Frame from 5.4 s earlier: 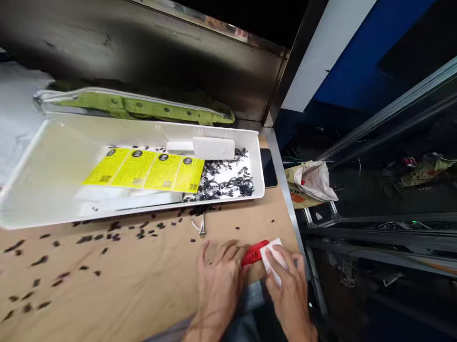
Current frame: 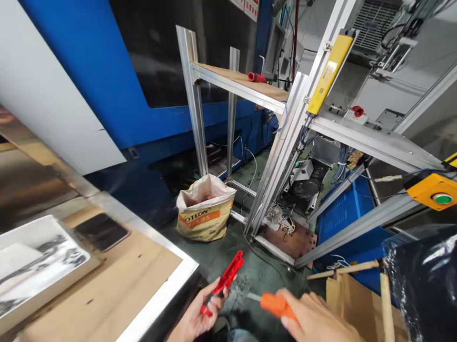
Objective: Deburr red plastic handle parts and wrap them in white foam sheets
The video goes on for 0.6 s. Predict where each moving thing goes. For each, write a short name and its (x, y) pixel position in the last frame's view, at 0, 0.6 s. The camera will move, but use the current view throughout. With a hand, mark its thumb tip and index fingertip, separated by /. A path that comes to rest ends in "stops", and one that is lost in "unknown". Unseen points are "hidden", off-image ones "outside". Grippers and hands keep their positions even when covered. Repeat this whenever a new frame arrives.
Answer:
orange-handled tool: (275, 304) (272, 275)
left hand: (224, 285)/(224, 289) (229, 297)/(229, 280)
right hand: (292, 309)/(282, 292) (281, 293)/(275, 285)

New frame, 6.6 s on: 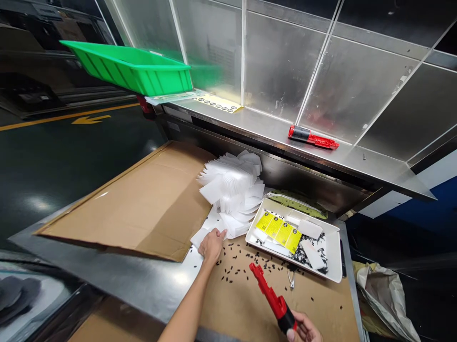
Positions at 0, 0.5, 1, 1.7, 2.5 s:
red and black plastic handle: hidden (281, 266) (299, 255) (311, 257) (296, 285)
white foam sheet: (208, 236) (228, 231) (262, 226) (286, 229) (279, 263)
left hand: (226, 230)/(221, 236) (231, 235)/(234, 239) (266, 238)/(267, 243) (296, 250)/(297, 254) (279, 265)/(292, 261)

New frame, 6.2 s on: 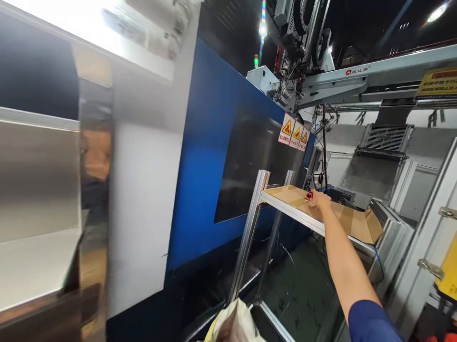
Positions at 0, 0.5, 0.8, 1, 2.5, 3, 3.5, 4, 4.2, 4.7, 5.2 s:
red and black plastic handle: (309, 196) (309, 191) (266, 269) outside hidden hidden hidden hidden hidden hidden hidden
right hand: (308, 198)/(312, 194) (310, 189)/(311, 187) (294, 296)/(283, 268) outside unknown

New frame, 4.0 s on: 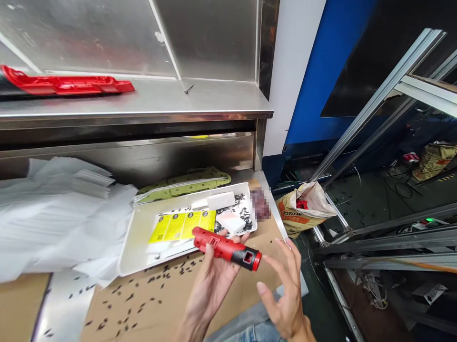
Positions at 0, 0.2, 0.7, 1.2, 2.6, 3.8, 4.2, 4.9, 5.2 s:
red and black plastic handle: (226, 249) (209, 251) (134, 269) (176, 268) (208, 309) (209, 315) (216, 309) stops
metal nail clipper: hidden hidden (217, 262) (240, 266) outside outside outside outside outside
left hand: (216, 244)/(225, 233) (223, 259)/(217, 236) (133, 278)/(146, 248) (164, 273)/(190, 251) (193, 319)/(208, 276) (195, 319)/(216, 281) (200, 317)/(221, 273) (197, 315)/(219, 274) (202, 313)/(217, 276)
right hand: (263, 281)/(262, 258) (278, 264)/(277, 250) (221, 267)/(216, 262) (240, 262)/(242, 251) outside outside outside outside outside

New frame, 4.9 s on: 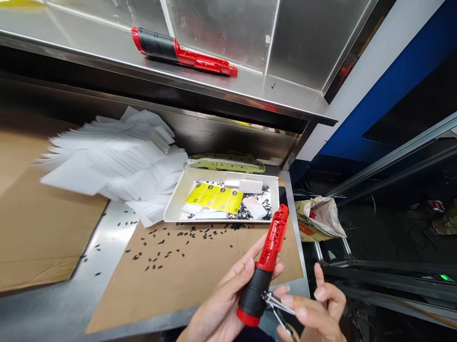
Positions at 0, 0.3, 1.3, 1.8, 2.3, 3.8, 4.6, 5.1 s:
red and black plastic handle: (264, 265) (265, 263) (250, 272) (241, 273) (235, 273) (265, 258) stops
white sponge pad: (254, 207) (254, 207) (254, 207) (248, 206) (267, 204) (276, 248) (269, 248) (265, 261)
metal nail clipper: (278, 308) (278, 311) (309, 256) hidden hidden hidden hidden hidden
left hand: (256, 261)/(264, 240) (259, 261)/(263, 241) (237, 265)/(251, 249) unknown
right hand: (288, 316)/(293, 321) (282, 312)/(283, 329) (303, 260)/(312, 247) (252, 204)/(256, 199) (269, 213)/(267, 202) (273, 258)/(274, 243) (269, 256)/(268, 244) (271, 256)/(270, 242)

